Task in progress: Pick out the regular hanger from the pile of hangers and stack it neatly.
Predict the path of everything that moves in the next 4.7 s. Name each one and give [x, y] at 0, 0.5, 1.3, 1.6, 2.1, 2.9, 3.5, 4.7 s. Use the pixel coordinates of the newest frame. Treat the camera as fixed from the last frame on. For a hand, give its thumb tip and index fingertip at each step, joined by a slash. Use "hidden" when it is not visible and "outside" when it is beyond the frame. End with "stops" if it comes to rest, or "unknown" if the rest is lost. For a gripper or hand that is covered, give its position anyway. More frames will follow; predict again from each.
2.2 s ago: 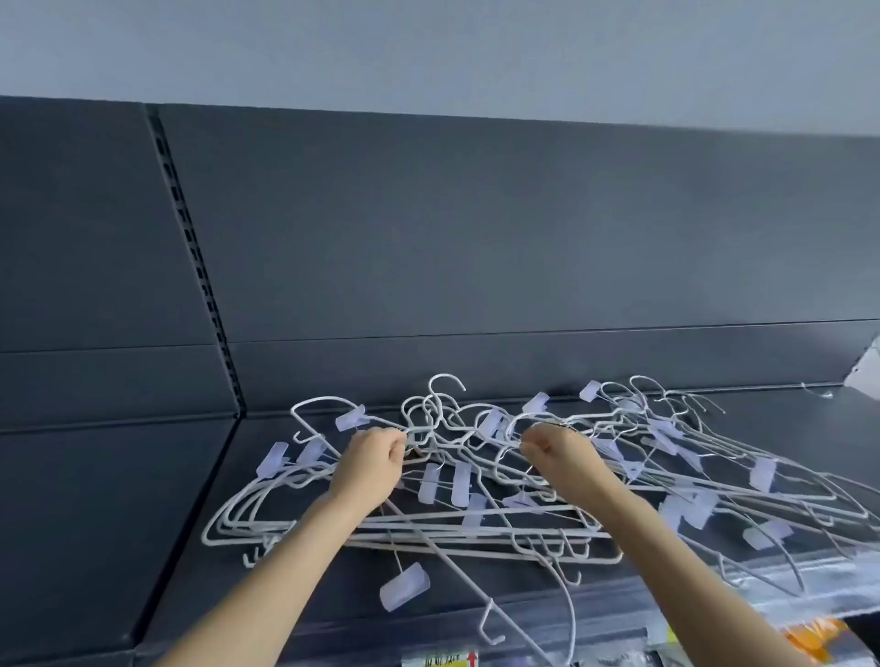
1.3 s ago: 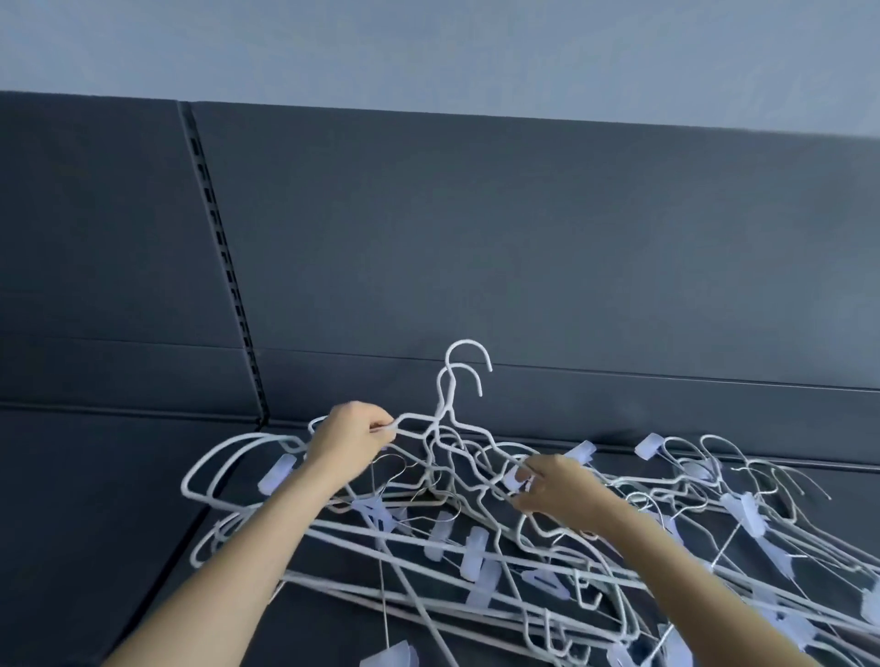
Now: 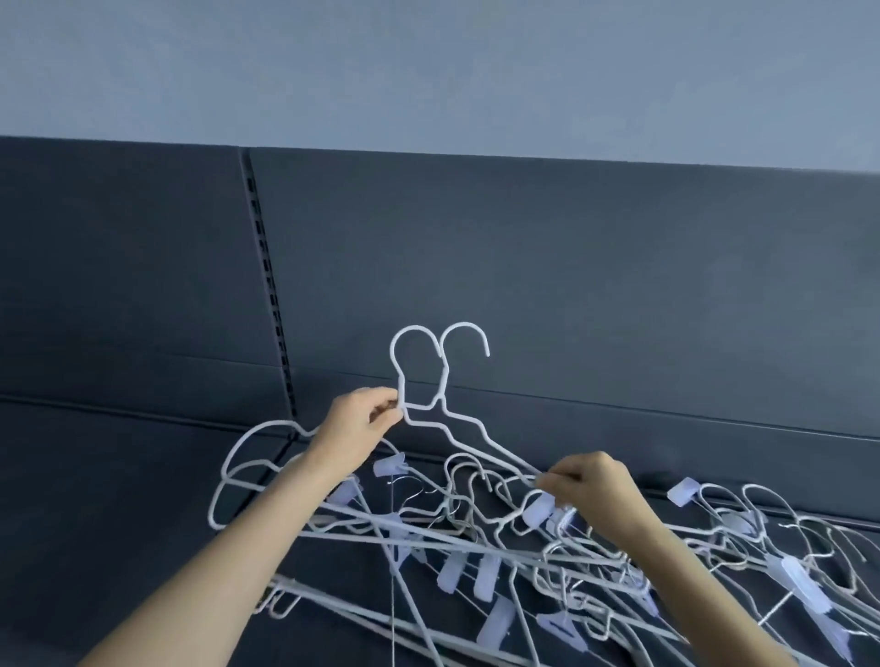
pair of white wire hangers: [415, 474] [294, 477] [44, 514] [58, 508] [61, 514] [45, 500] stops
left hand: [398, 410]/[405, 398] [235, 458]/[235, 425] outside outside [11, 548]/[19, 527] [122, 503]/[127, 481] [391, 516]/[399, 520] [384, 506]/[394, 494]
right hand: [535, 477]/[546, 498] [406, 442]/[422, 470] [184, 447]/[182, 422] [186, 470]/[199, 448] [176, 486]/[180, 465] [254, 500]/[254, 475] [517, 596]/[515, 564] [527, 572]/[527, 587]

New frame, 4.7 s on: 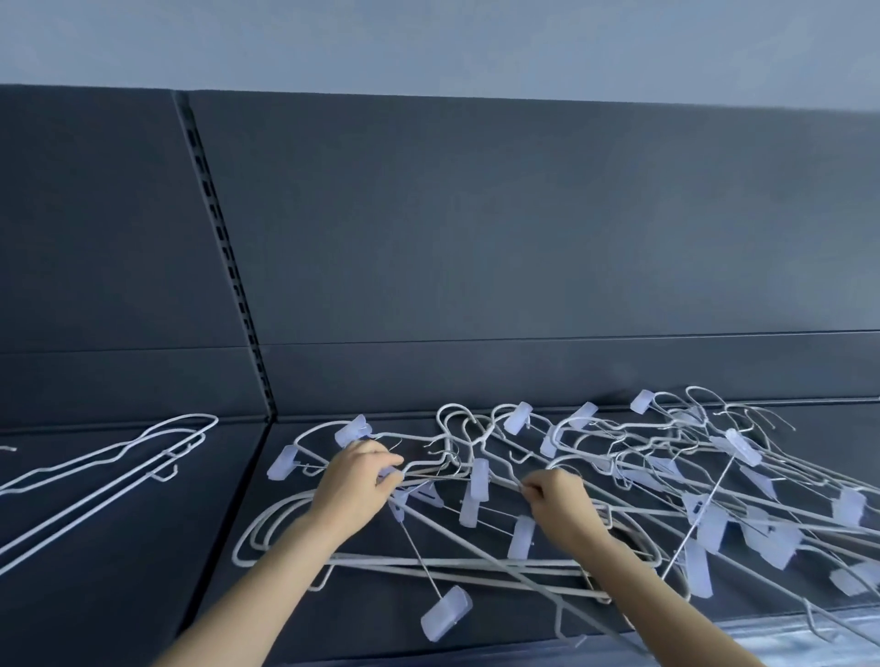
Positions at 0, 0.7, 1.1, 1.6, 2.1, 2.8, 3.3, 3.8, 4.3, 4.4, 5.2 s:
white wire hanger: [461, 502] [468, 484] [461, 468] [451, 469] [450, 497] [418, 455] [411, 441] [278, 469] outside outside outside
left hand: [397, 463]/[401, 451] [462, 437]/[464, 434] [449, 421]/[450, 436] [447, 406]/[451, 411] [307, 456]/[314, 448] [293, 452]/[299, 414] [294, 424]/[282, 399] [185, 562]/[161, 425] outside outside [148, 501]/[157, 482]
right hand: [537, 492]/[544, 503] [588, 461]/[582, 438] [589, 465]/[583, 443] [540, 437]/[543, 448] [491, 465]/[503, 483] [453, 407]/[453, 431] [453, 396]/[466, 423] [324, 413]/[341, 438] [164, 459]/[175, 434] [168, 470]/[180, 446] [276, 483]/[291, 471]

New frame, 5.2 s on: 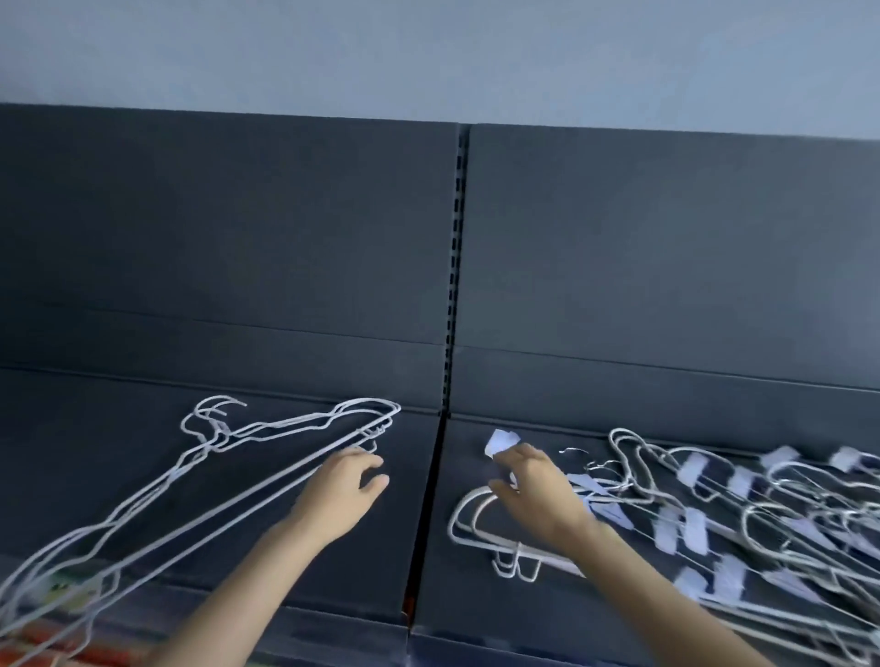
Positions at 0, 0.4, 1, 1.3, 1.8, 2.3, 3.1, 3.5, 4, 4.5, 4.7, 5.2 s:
white wire hanger: hidden [615, 540] [615, 540] [615, 540] [615, 540] [612, 539] [614, 522] [582, 508] [541, 505] [596, 542] [604, 544] [594, 503]
beige wire hanger: hidden hidden [650, 551] [650, 551] [650, 551] [650, 551] [650, 551] [650, 551] [650, 551] [650, 551] [658, 553] [665, 524]
pair of metal clip hangers: [584, 485] [584, 485] [584, 485] [584, 485] [585, 483] [507, 446] [520, 456] stops
left hand: [384, 468]/[383, 453] [540, 481]/[539, 479] [588, 509]/[593, 489] [566, 496]/[579, 456] [568, 480]/[562, 485] [488, 458]/[492, 464] [569, 463]/[557, 477] [544, 456]/[537, 471] [511, 461]/[518, 460] [549, 491]/[549, 508] [576, 515]/[574, 511] [570, 455]/[568, 464]
right hand: [493, 474]/[498, 466] [666, 517]/[664, 500] [776, 542]/[785, 555] [696, 519]/[685, 507] [711, 496]/[715, 510] [676, 500]/[694, 513] [702, 477]/[699, 489] [777, 560]/[745, 497] [781, 536]/[755, 478] [745, 515]/[742, 524] [722, 523]/[727, 540] [735, 505]/[747, 522]

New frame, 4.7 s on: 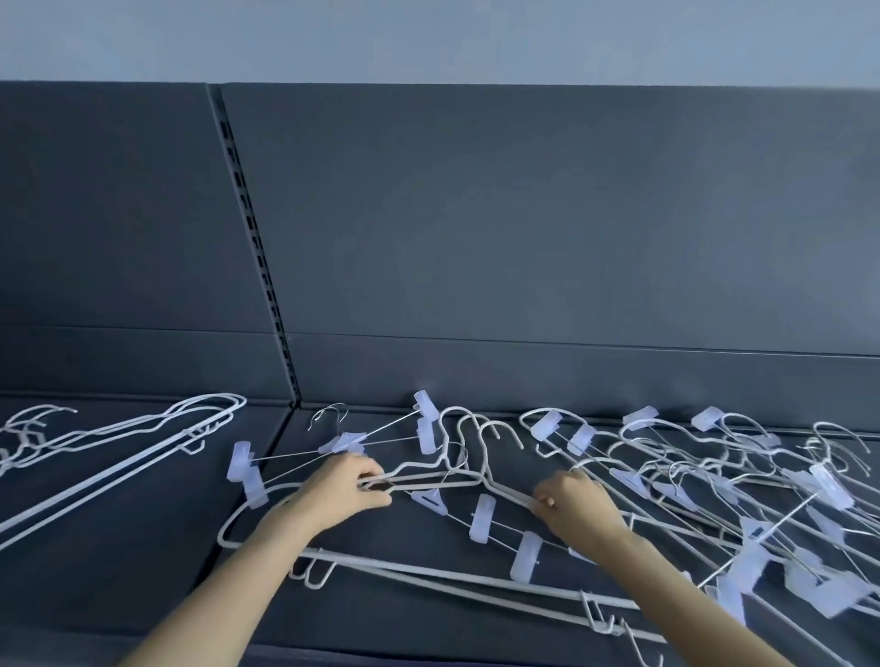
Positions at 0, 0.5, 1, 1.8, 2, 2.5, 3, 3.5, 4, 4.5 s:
white wire hanger: [440, 523] [423, 484] [373, 462] [368, 464] [376, 473] [379, 488] [380, 476] [408, 520] [404, 502] [392, 428]
beige wire hanger: [467, 531] [458, 504] [415, 483] [404, 479] [419, 508] [419, 508] [419, 508] [419, 508] [400, 508] [384, 447]
left hand: [388, 500]/[383, 496] [374, 441]/[369, 450] [320, 433]/[323, 438] [312, 437]/[294, 450] [317, 444]/[322, 448] [438, 450]/[442, 456] [442, 428]/[435, 445] [434, 454]/[448, 429] [333, 459]/[331, 462] [298, 396]/[298, 406]
right hand: [534, 494]/[540, 510] [537, 476]/[548, 493] [570, 488]/[571, 491] [605, 487]/[589, 485] [595, 488]/[586, 496] [596, 496]/[585, 496] [612, 491]/[610, 498] [571, 477]/[581, 492] [496, 481]/[500, 504] [493, 407]/[496, 422]

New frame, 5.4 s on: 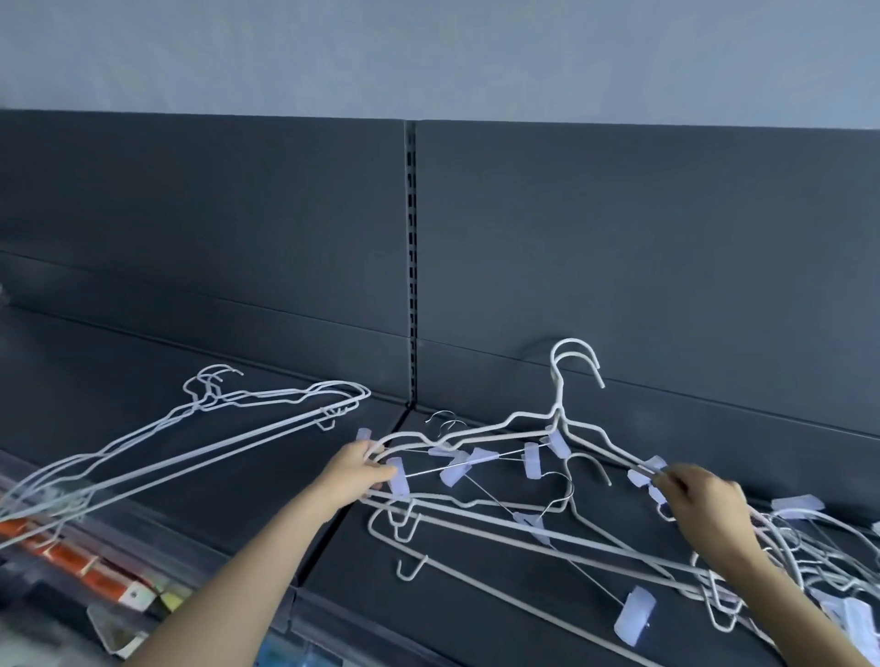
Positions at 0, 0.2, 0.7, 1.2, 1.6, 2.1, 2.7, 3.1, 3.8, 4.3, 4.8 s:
white wire hanger: [547, 479] [536, 473] [425, 449] [199, 418] [64, 389] [64, 393] [137, 380] [211, 425] [236, 419] stops
beige wire hanger: [550, 495] [538, 490] [420, 464] [167, 424] [37, 388] stops
left hand: [402, 470]/[390, 460] [386, 457]/[372, 456] [326, 419]/[324, 405] [54, 407]/[55, 416] outside outside outside/[16, 383] [93, 419]/[83, 433] [255, 428]/[273, 416] [387, 485]/[408, 473] [508, 531]/[518, 515]
right hand: [660, 475]/[669, 500] [642, 474]/[645, 492] [520, 431]/[523, 453] [267, 384]/[274, 362] [167, 383]/[173, 365] [160, 382]/[167, 369] [205, 388]/[213, 374] [257, 417]/[264, 401] [331, 453]/[348, 430] [482, 560]/[513, 525] outside/[721, 627]

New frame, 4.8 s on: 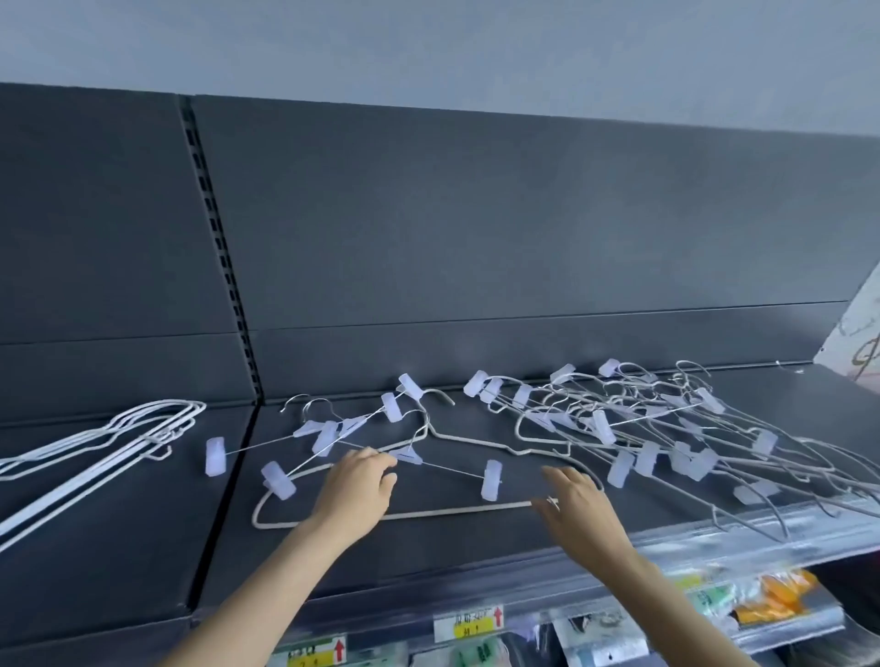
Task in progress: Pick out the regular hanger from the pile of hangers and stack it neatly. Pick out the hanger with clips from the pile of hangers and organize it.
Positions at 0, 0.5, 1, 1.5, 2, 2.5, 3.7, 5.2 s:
beige wire hanger: [433, 473] [433, 473] [433, 489] [465, 460] [533, 459] [491, 459] outside outside
metal clip hanger: [406, 455] [406, 455] [388, 443] [379, 416] [398, 444] stops
left hand: [390, 463]/[395, 449] [371, 452]/[378, 443] [352, 443]/[357, 452] [350, 421]/[351, 431] [382, 428]/[382, 428] [393, 433]/[407, 429] outside [60, 475]/[81, 464]
right hand: [535, 492]/[541, 457] [527, 464]/[516, 453] [510, 462]/[495, 440] [545, 436]/[530, 433] [604, 427]/[599, 426] [551, 424]/[549, 427] outside [175, 486]/[200, 454]

